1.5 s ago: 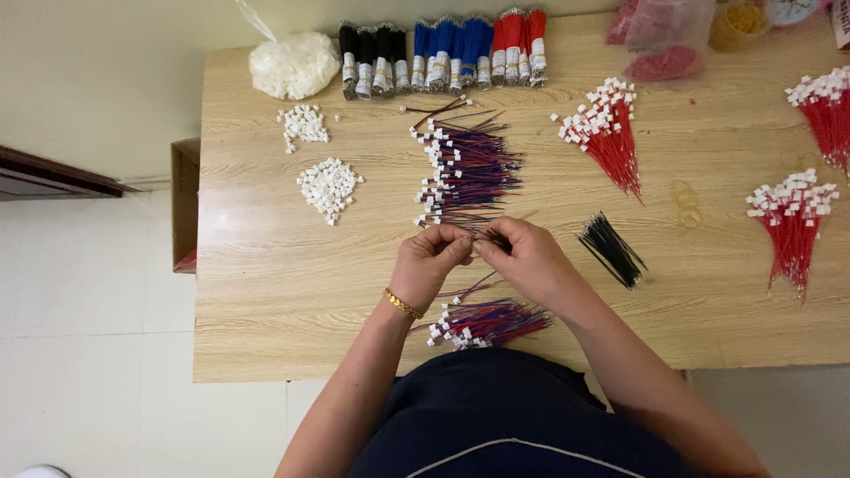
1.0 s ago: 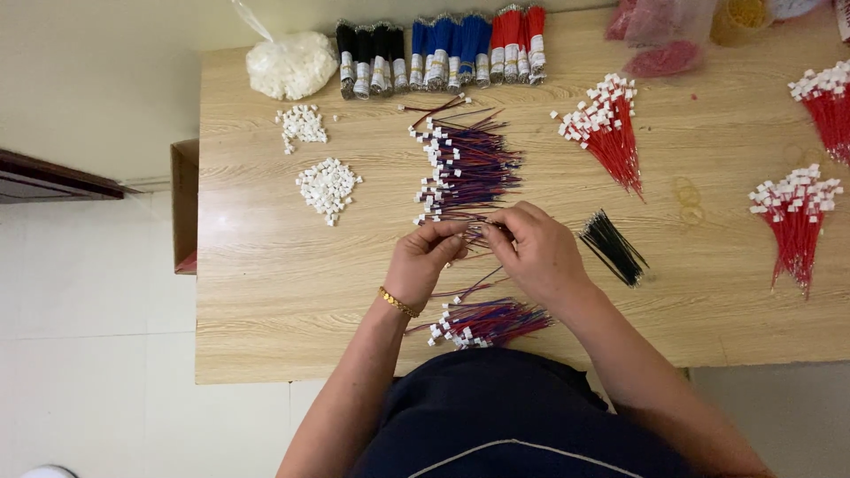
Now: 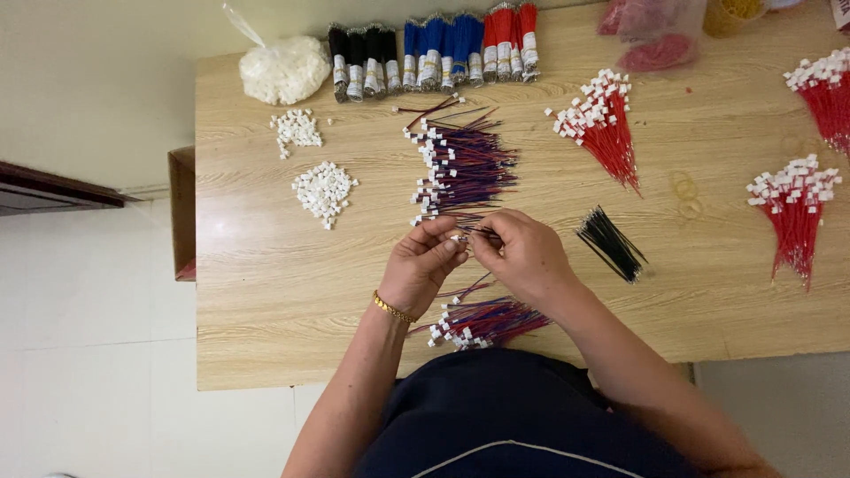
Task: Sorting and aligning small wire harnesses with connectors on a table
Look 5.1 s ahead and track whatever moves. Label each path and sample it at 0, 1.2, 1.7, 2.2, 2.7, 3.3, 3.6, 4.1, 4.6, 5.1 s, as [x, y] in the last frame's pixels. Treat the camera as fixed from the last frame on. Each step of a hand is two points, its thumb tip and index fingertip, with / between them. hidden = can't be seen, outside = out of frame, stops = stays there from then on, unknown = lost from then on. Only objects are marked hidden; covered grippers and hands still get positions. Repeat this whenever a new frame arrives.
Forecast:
few loose black wires: [485, 234] [487, 248] [480, 239] [481, 239] [487, 237] [483, 237] [482, 237] [494, 210] [488, 235] [487, 235]
wire harness with white connector: hidden [440, 296] [457, 248] [466, 240] [463, 239] [464, 237] [465, 238] [451, 229] hidden hidden
left hand: [455, 244]/[453, 221] [428, 305]/[425, 297] [447, 248]/[448, 236] [456, 239]/[458, 236] [447, 231]/[461, 229] [451, 233]/[463, 233] [451, 236]/[463, 235] [445, 235]/[430, 209] [468, 300]/[453, 295] [450, 294]/[447, 295]
right hand: [471, 241]/[480, 238] [485, 250]/[486, 248] [479, 243]/[480, 243] [472, 247]/[474, 238] [469, 239]/[476, 239] [469, 243]/[477, 241] [467, 243]/[475, 242] [495, 216]/[487, 210] [492, 237]/[491, 238] [486, 238]/[486, 239]

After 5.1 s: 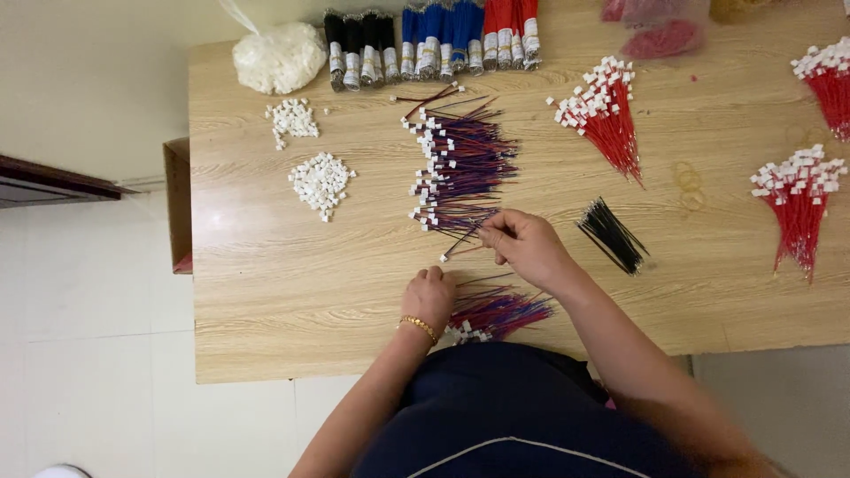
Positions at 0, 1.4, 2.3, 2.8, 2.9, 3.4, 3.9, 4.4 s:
few loose black wires: [486, 228] [489, 227] [484, 225] [480, 226] [481, 225] [503, 201] [477, 236] [485, 235]
wire harness with white connector: [475, 279] [475, 223] [463, 231] [466, 224] [465, 222] hidden hidden hidden
wire harness with white connector: hidden hidden hidden hidden hidden hidden [452, 262] [464, 234]
left hand: [449, 287]/[445, 288] [458, 228]/[458, 228] [451, 231]/[455, 211] [459, 232]/[460, 212] [457, 230]/[457, 212] [444, 299]/[446, 283] [447, 273]/[448, 266] [448, 234]/[453, 223]
right hand: [485, 231]/[484, 232] [471, 236]/[473, 232] [468, 230]/[475, 230] [466, 238]/[473, 234] [465, 234]/[472, 230] [507, 206]/[507, 202] [478, 240]/[480, 235] [473, 237]/[478, 234]

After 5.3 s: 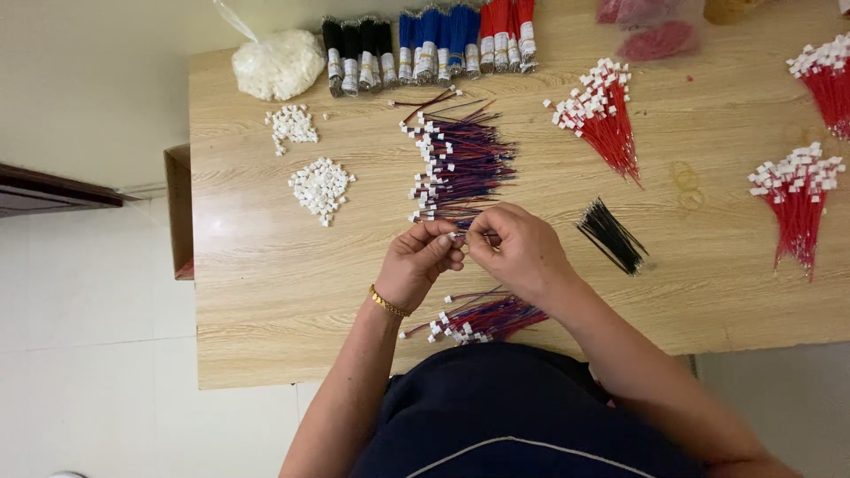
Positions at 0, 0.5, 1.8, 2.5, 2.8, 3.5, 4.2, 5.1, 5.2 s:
handful of black wires: [614, 235] [614, 235] [614, 235] [614, 235] [609, 224] [635, 213] [580, 217] hidden hidden
left hand: [447, 237]/[453, 230] [448, 236]/[454, 227] [455, 238]/[459, 231] [452, 235]/[439, 205] [454, 305]/[453, 287] [453, 307]/[446, 305] [479, 219]/[476, 202] [460, 299]/[458, 292] [461, 289]/[456, 289]
right hand: [468, 235]/[478, 240] [471, 237]/[481, 240] [470, 238]/[478, 238] [562, 230]/[567, 221] [597, 233]/[623, 221] [635, 215]/[642, 212] [579, 227]/[570, 219] [497, 326]/[486, 291] [490, 316]/[486, 283]

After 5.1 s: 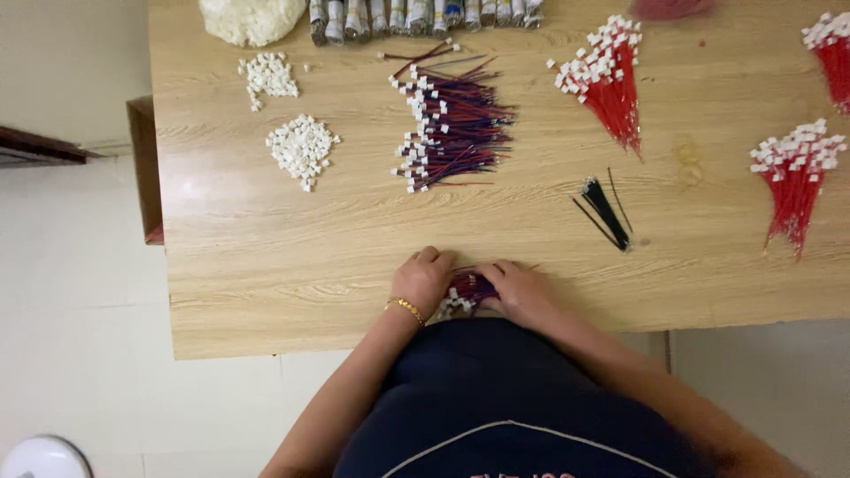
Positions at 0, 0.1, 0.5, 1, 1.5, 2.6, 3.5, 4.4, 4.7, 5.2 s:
bundle of red and blue wire harnesses: [467, 289] [468, 283] [468, 240] stops
handful of black wires: hidden hidden hidden [499, 208] [488, 194] [487, 177] [489, 169] [490, 170] [564, 114] [487, 179]
wire harness with white connector: hidden hidden hidden [459, 217] [462, 221] [467, 193] [463, 188] [468, 184] [454, 171] hidden
left hand: [449, 272]/[447, 266] [450, 263]/[446, 262] [415, 202]/[421, 196] [451, 216]/[447, 212] [449, 225]/[450, 215] [451, 187]/[452, 180] [446, 186]/[455, 174] [457, 189]/[462, 178] [436, 165]/[438, 155] [433, 228]/[432, 220]
right hand: [486, 301]/[476, 265] [480, 291]/[477, 257] [483, 239]/[490, 218] [496, 209]/[491, 208] [483, 196]/[479, 202] [474, 183]/[467, 186] [474, 185]/[476, 181] [470, 180]/[477, 183] [547, 119]/[540, 129] [483, 192]/[483, 195]

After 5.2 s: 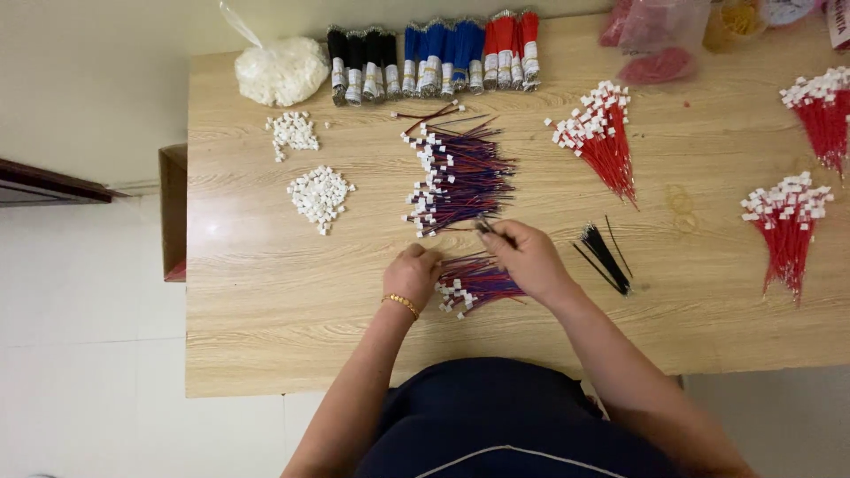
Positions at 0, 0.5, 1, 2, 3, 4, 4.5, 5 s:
handful of black wires: [491, 231] [485, 234] [491, 235] [484, 233] [562, 190] [504, 213] [502, 218] [511, 219]
wire harness with white connector: [452, 262] [458, 241] [471, 237] [466, 235] [456, 218] [498, 200] [500, 205] [440, 228]
left hand: [440, 269]/[440, 262] [447, 252]/[448, 243] [460, 239]/[462, 233] [453, 239]/[455, 223] [437, 217]/[436, 201] [458, 220]/[455, 203] [464, 218]/[462, 203] [421, 235]/[419, 218]
right hand: [488, 238]/[488, 240] [482, 242]/[480, 244] [475, 247]/[479, 238] [471, 238]/[481, 233] [550, 182]/[541, 171] [473, 212]/[479, 219] [477, 214]/[481, 225] [513, 221]/[507, 234]

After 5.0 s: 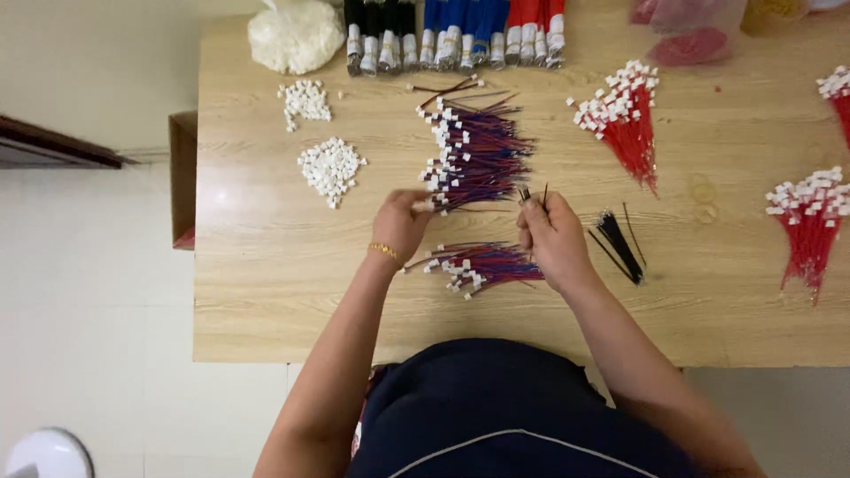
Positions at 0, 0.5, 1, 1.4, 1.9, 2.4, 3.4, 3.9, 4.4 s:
handful of black wires: [527, 200] [492, 221] [491, 220] [508, 217] [503, 212] [502, 211] [503, 206] [502, 209] [544, 170]
wire harness with white connector: hidden [456, 249] [479, 227] [485, 219] [479, 212] [478, 211] [483, 209] [485, 209] [478, 196]
left hand: [432, 214]/[431, 196] [441, 249]/[441, 247] [466, 221]/[472, 212] [472, 215]/[475, 210] [459, 210]/[468, 199] [459, 209]/[468, 198] [465, 209]/[472, 198] [469, 211]/[475, 200] [459, 192]/[462, 183]
right hand: [530, 202]/[522, 215] [495, 224]/[486, 225] [491, 223]/[485, 225] [490, 223]/[491, 217] [488, 213]/[493, 207] [486, 215]/[492, 209] [485, 212]/[492, 213] [485, 214]/[494, 212] [539, 169]/[531, 169]

